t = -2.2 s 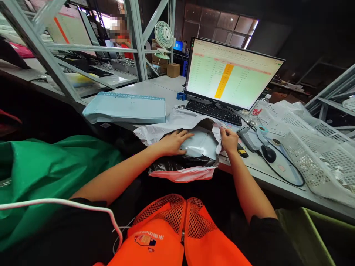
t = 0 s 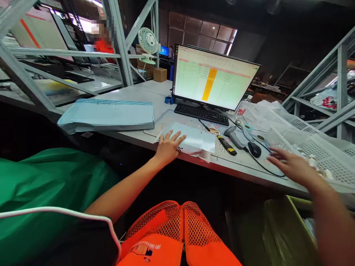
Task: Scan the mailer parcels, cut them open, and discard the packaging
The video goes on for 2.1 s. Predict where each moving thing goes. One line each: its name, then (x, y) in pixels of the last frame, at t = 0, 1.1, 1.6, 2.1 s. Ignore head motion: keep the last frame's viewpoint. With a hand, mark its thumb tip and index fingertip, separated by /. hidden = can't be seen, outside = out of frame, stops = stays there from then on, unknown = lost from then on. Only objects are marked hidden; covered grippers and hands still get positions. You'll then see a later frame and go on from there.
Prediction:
gray handheld barcode scanner: (237, 137) (216, 122) (227, 127) (219, 119)
left hand: (173, 148)/(185, 135) (180, 157)/(185, 141) (173, 155)/(177, 137) (171, 153)/(175, 137)

